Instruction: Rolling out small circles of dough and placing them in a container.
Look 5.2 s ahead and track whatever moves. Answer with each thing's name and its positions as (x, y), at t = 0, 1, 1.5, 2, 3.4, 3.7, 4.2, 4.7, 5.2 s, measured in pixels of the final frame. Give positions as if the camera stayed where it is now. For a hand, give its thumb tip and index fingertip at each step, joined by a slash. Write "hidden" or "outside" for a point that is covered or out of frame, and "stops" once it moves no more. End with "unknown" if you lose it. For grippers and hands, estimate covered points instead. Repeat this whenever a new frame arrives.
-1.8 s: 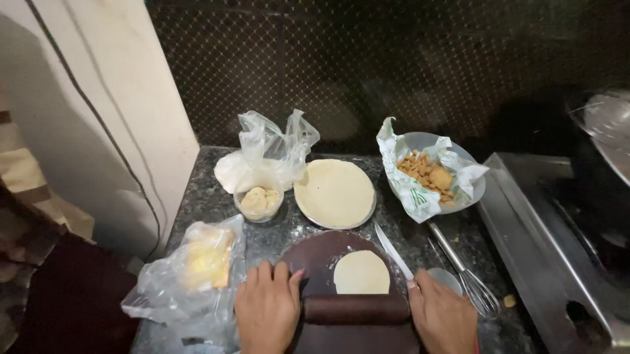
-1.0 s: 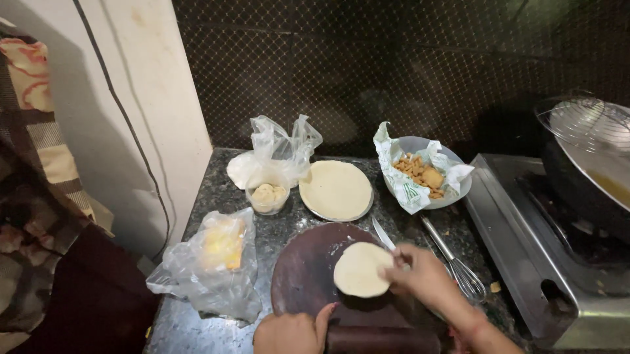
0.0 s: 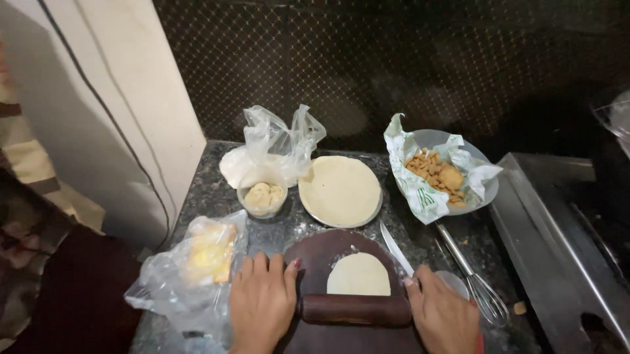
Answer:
dark wooden rolling pin: (354, 310) outside (361, 271) (352, 326) (354, 283) (348, 289) (343, 347) outside (353, 307)
small flat dough circle: (359, 279) (366, 300) (352, 296) (352, 296) (352, 296) (352, 296) (352, 296) (347, 299) (346, 290)
left hand: (296, 265)/(279, 273) (321, 327)/outside (315, 206)/(301, 211) (293, 284)/(276, 288) (295, 227)/(286, 235) (291, 239)/(278, 246) (277, 336)/(258, 350) outside (283, 256)/(274, 266)
right hand: (410, 280)/(420, 282) (398, 323)/(404, 305) (409, 235)/(420, 236) (411, 295)/(417, 297) (405, 248)/(413, 250) (403, 258)/(411, 264) (386, 295)/(399, 294) (354, 280)/(356, 273) (406, 281)/(413, 279)

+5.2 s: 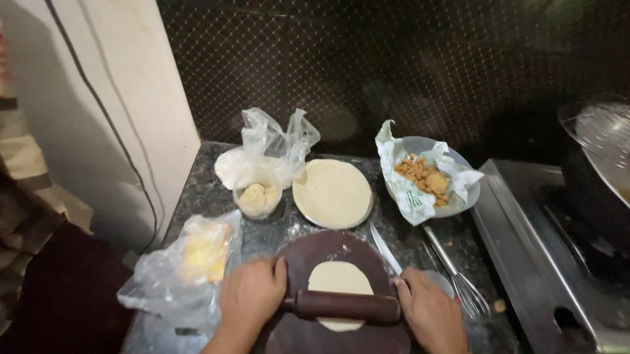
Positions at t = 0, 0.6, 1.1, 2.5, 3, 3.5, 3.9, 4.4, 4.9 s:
dark wooden rolling pin: (348, 307) (338, 303) (345, 342) (336, 315) (348, 352) outside (340, 328) (328, 292) (334, 349)
small flat dough circle: (341, 295) (341, 295) (337, 297) (333, 296) (335, 307) (338, 309) (328, 302) stops
left hand: (283, 258)/(273, 269) (287, 261)/(270, 263) (284, 343)/outside (273, 285)/(263, 286) (283, 344)/outside outside (272, 305)/(259, 322) (269, 253)/(261, 261) (266, 341)/(253, 346)
right hand: (397, 282)/(403, 281) (396, 279)/(399, 281) (363, 275)/(363, 260) (389, 284)/(396, 285) (357, 280)/(361, 266) (358, 276)/(357, 264) (396, 288)/(400, 279) (376, 256)/(387, 258) (390, 316)/(397, 307)

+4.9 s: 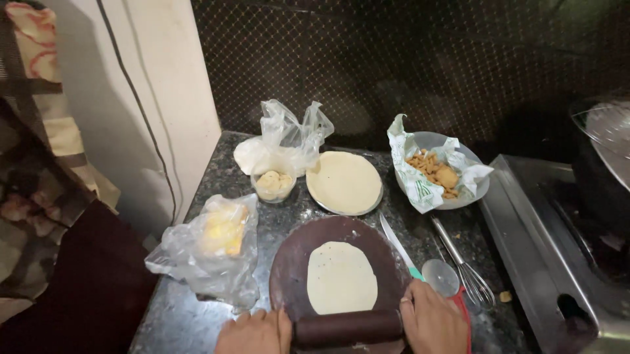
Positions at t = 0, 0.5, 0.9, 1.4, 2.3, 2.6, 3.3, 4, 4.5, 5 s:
dark wooden rolling pin: (348, 328) (370, 351) outside (349, 277) hidden hidden (370, 326) (350, 284) (353, 317) (375, 351)
small flat dough circle: (342, 281) (345, 290) (363, 281) (358, 290) (358, 280) (360, 287) (353, 277) (353, 277) (353, 277) (349, 282)
left hand: (284, 317)/(271, 321) (313, 349)/outside (317, 344)/outside (288, 239)/(280, 244) unknown
right hand: (404, 301)/(411, 294) (353, 265)/(356, 257) (400, 276)/(403, 263) (400, 240)/(403, 230) (390, 268)/(391, 260) (371, 260)/(375, 253) (419, 296)/(420, 291) (401, 257)/(410, 256) (390, 267)/(394, 259) (361, 254)/(363, 248)

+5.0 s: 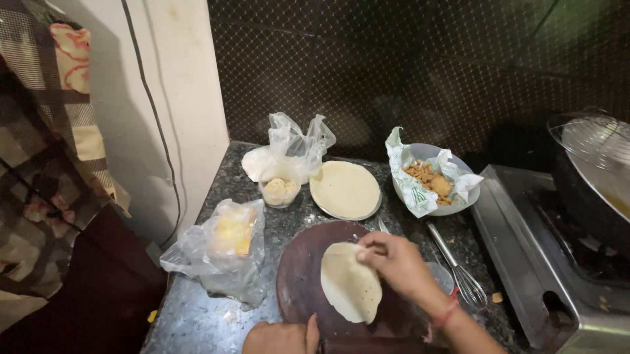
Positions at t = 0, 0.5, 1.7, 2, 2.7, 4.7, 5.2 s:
dark wooden rolling pin: (376, 347) (352, 297) (359, 325) (362, 320) hidden hidden (384, 281)
small flat dough circle: (350, 282) (346, 273) (347, 276) (349, 275) (360, 278) (368, 261) (368, 261)
left hand: (314, 324)/(296, 343) (291, 274)/(278, 290) (302, 303)/(287, 316) (322, 282)/(302, 298) (321, 288)/(301, 295) unknown
right hand: (362, 255)/(364, 250) (399, 269)/(402, 265) (376, 260)/(377, 252) (360, 256)/(365, 249) (374, 260)/(383, 246) (433, 178)/(433, 175) (439, 176)/(439, 170)

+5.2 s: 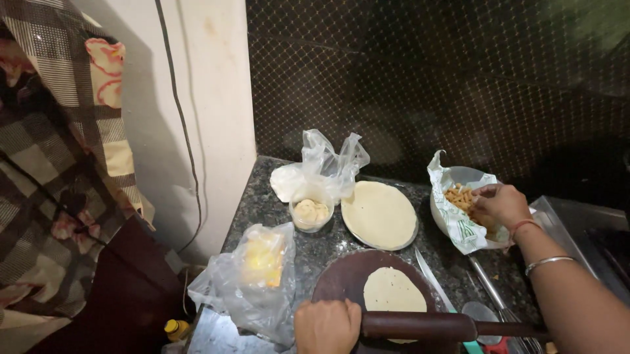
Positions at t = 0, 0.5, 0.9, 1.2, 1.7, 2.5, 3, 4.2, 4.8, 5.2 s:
right hand: (478, 201)/(477, 194) (479, 206)/(474, 200) (488, 210)/(476, 204) (482, 214)/(476, 202) (478, 213)/(477, 195) (480, 205)/(473, 197) (479, 204)/(471, 198) (480, 215)/(483, 211) (466, 209)/(469, 204) (465, 201)/(466, 201)

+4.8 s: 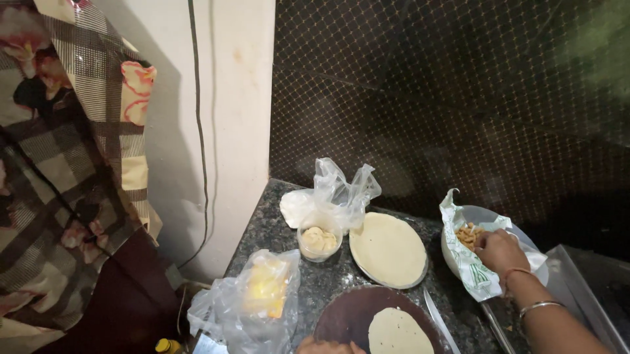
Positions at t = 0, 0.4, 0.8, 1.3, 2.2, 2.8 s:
white paper liner with green print: (475, 265) (475, 265) (475, 265) (475, 265) (481, 255) (484, 249)
right hand: (474, 248)/(477, 243) (474, 240)/(475, 241) (491, 241)/(485, 239) (494, 244)/(488, 241) (470, 273)/(477, 252) (494, 257)/(499, 251)

